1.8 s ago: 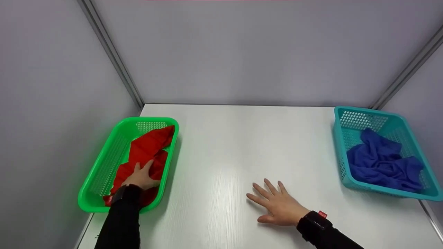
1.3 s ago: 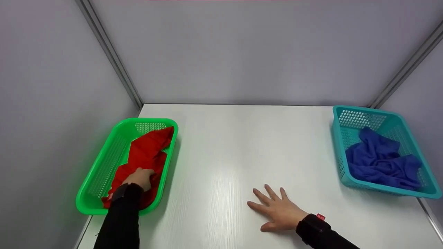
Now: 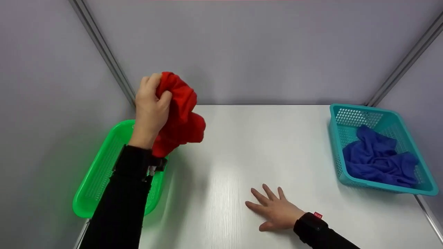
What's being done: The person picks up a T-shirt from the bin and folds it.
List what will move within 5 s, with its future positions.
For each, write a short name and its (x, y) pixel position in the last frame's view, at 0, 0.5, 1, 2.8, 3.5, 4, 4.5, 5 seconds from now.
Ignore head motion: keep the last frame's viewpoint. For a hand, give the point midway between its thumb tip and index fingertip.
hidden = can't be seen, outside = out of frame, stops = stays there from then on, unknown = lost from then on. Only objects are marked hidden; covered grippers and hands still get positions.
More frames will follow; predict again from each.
red T-shirt: (180, 116) (236, 136) (232, 148) (252, 168) (250, 162) (260, 179) (263, 185) (260, 180)
left hand: (166, 87) (231, 111) (255, 150) (209, 174) (214, 153) (233, 181) (234, 174) (227, 153)
right hand: (252, 217) (255, 208) (263, 178) (311, 160) (290, 171) (293, 155) (290, 166) (296, 153)

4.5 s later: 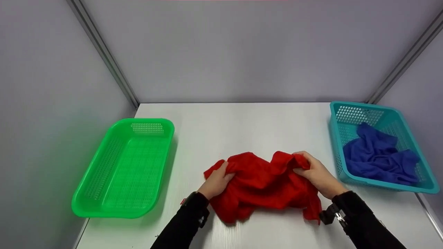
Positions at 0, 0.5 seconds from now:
left hand: (234, 172) (226, 151)
right hand: (290, 165) (296, 151)

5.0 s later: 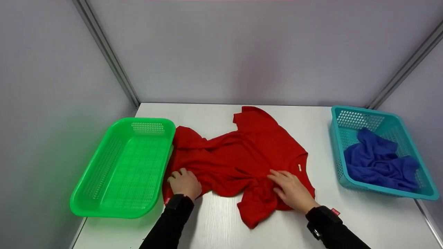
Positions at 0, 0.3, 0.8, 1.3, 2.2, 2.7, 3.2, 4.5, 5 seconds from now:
red T-shirt: (248, 160) (250, 163) (255, 162) (254, 156) (258, 158) (259, 170) stops
left hand: (192, 178) (210, 180) (215, 174) (203, 175) (184, 180) (185, 201) (178, 184) (181, 185) (181, 168)
right hand: (269, 185) (280, 186) (278, 186) (297, 172) (330, 180) unknown

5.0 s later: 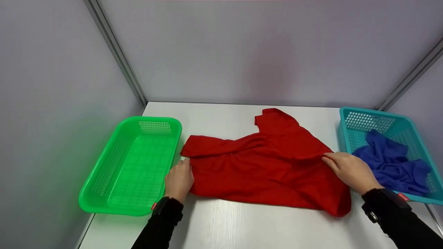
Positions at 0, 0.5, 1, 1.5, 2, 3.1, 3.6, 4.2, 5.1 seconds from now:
red T-shirt: (266, 170) (266, 170) (264, 168) (266, 173) (267, 180) (269, 180) (268, 181) stops
left hand: (187, 167) (189, 165) (197, 173) (197, 189) (200, 170) (213, 157) (217, 179) (203, 168) (205, 168)
right hand: (322, 158) (314, 145) (308, 168) (307, 197) (293, 182) (288, 183) (295, 171) (306, 163) (309, 167)

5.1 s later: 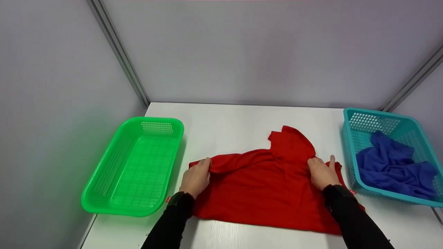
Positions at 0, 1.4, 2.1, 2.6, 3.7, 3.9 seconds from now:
left hand: (207, 169) (199, 161) (197, 154) (194, 148) (188, 153) (188, 145)
right hand: (312, 168) (308, 165) (311, 168) (314, 145) (315, 157) (330, 139)

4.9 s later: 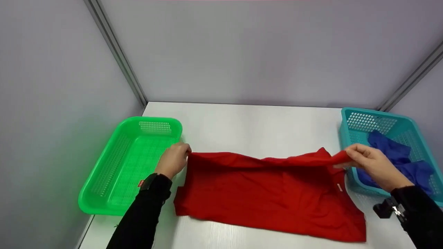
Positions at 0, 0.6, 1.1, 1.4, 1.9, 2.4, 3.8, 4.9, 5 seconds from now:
red T-shirt: hidden (270, 195) (269, 194) (269, 195) (268, 195) (267, 195) (254, 168) (254, 164) (255, 164)

